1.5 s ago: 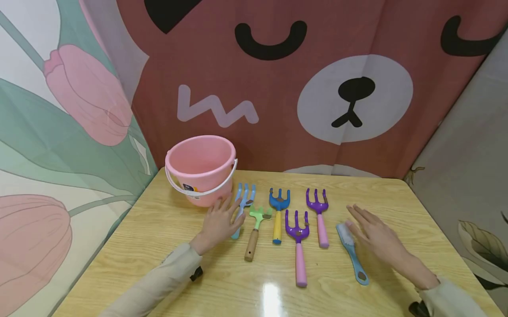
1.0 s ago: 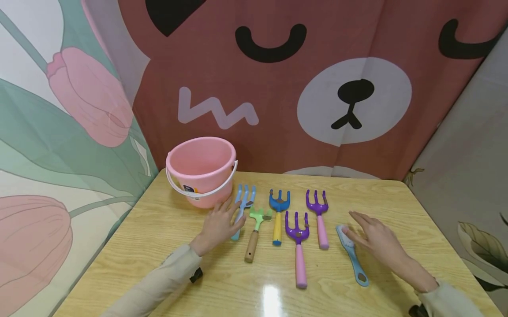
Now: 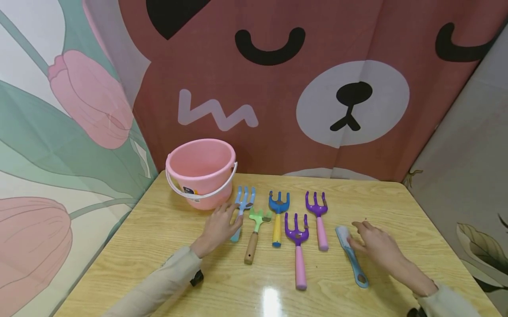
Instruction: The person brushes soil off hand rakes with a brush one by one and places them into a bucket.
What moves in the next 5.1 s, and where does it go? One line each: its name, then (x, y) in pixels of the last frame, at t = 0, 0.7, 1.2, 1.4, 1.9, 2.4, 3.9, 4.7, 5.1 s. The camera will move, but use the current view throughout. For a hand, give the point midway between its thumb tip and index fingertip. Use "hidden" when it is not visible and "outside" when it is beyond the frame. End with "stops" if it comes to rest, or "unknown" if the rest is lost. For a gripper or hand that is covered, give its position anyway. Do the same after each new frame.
blue cleaning brush: (352, 255) (352, 255) (352, 255) (352, 255) (351, 253) (351, 253) (355, 241) (355, 238) (354, 236)
left hand: (243, 211) (240, 213) (238, 218) (238, 219) (238, 220) (239, 220) (241, 220) stops
right hand: (353, 233) (355, 241) (355, 245) (354, 245) (353, 248) (353, 248) (360, 241) (359, 237) (357, 235)

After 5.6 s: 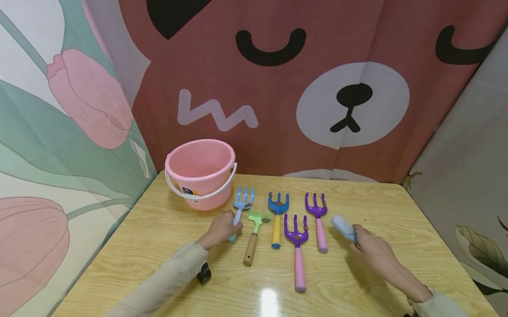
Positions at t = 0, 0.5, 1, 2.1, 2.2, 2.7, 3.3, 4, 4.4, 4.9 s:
blue cleaning brush: (352, 237) (351, 237) (350, 237) (342, 233) (341, 233) (338, 232) (333, 226) (329, 224) stops
right hand: (355, 236) (352, 235) (350, 235) (342, 229) (341, 229) (337, 230) (337, 230) (332, 224) (330, 223) (328, 226)

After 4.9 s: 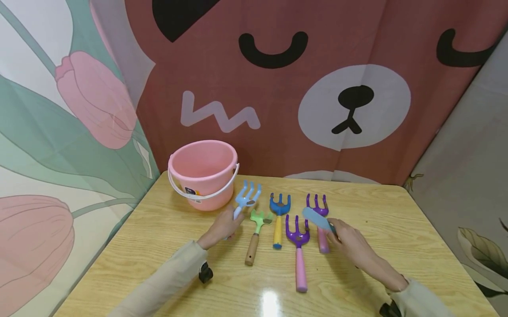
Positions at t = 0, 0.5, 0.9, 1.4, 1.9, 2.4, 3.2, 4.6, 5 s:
light blue hand rake: (239, 209) (239, 210) (239, 209) (240, 209) (240, 210) (243, 210) (246, 211) (256, 216) (256, 216)
blue cleaning brush: (327, 226) (323, 227) (319, 226) (314, 222) (307, 220) (305, 218) (298, 217) (293, 219) (299, 215)
left hand: (242, 217) (242, 216) (242, 216) (244, 218) (245, 218) (247, 218) (250, 218) (259, 225) (260, 225)
right hand: (330, 227) (322, 226) (320, 227) (316, 224) (308, 221) (306, 221) (301, 221) (296, 223) (300, 221)

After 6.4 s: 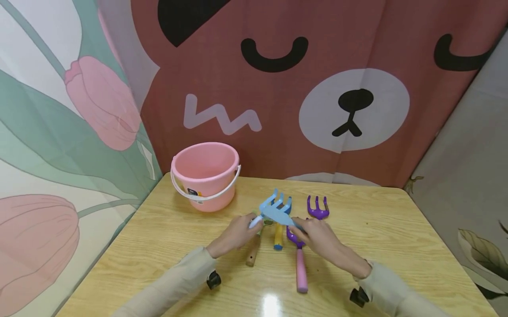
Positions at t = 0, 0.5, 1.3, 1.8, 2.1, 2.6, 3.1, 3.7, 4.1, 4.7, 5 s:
blue cleaning brush: (290, 222) (301, 216) (298, 219) (291, 219) (300, 214) (300, 221) stops
left hand: (262, 226) (259, 225) (257, 222) (259, 222) (257, 223) (256, 224) (255, 222) (255, 223) (255, 221) (254, 219) (253, 217)
right hand: (292, 226) (303, 220) (301, 224) (294, 222) (303, 220) (303, 226) (302, 227) stops

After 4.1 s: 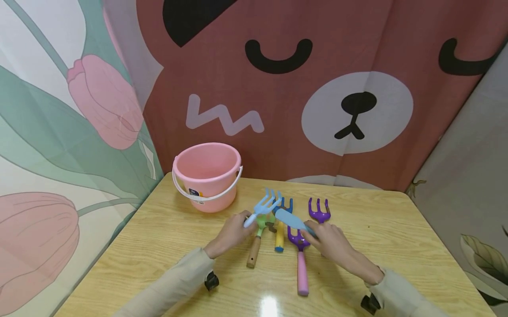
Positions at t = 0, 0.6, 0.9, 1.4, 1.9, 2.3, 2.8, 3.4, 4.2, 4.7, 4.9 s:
blue cleaning brush: (302, 225) (302, 227) (302, 226) (303, 226) (303, 227) (298, 224) (298, 221) (289, 221) (295, 209) (289, 221) (295, 217)
right hand: (304, 231) (305, 233) (306, 232) (306, 231) (304, 233) (300, 228) (300, 226) (291, 224) (297, 217) (292, 227) (298, 223)

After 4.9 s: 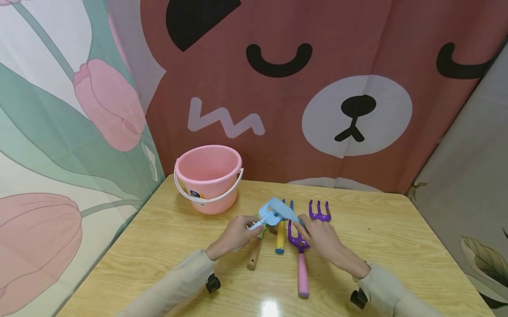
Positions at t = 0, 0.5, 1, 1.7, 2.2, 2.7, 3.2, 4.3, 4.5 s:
light blue hand rake: (261, 222) (262, 221) (261, 222) (259, 221) (256, 218) (256, 217) (254, 216) (255, 212) (255, 211)
blue cleaning brush: (295, 218) (296, 213) (288, 225) (309, 212) (307, 216) (307, 219) (308, 223) stops
left hand: (265, 229) (266, 229) (265, 229) (264, 228) (261, 222) (259, 220) (256, 219) (259, 216) (260, 215)
right hand: (298, 225) (298, 221) (291, 230) (312, 221) (310, 224) (311, 230) stops

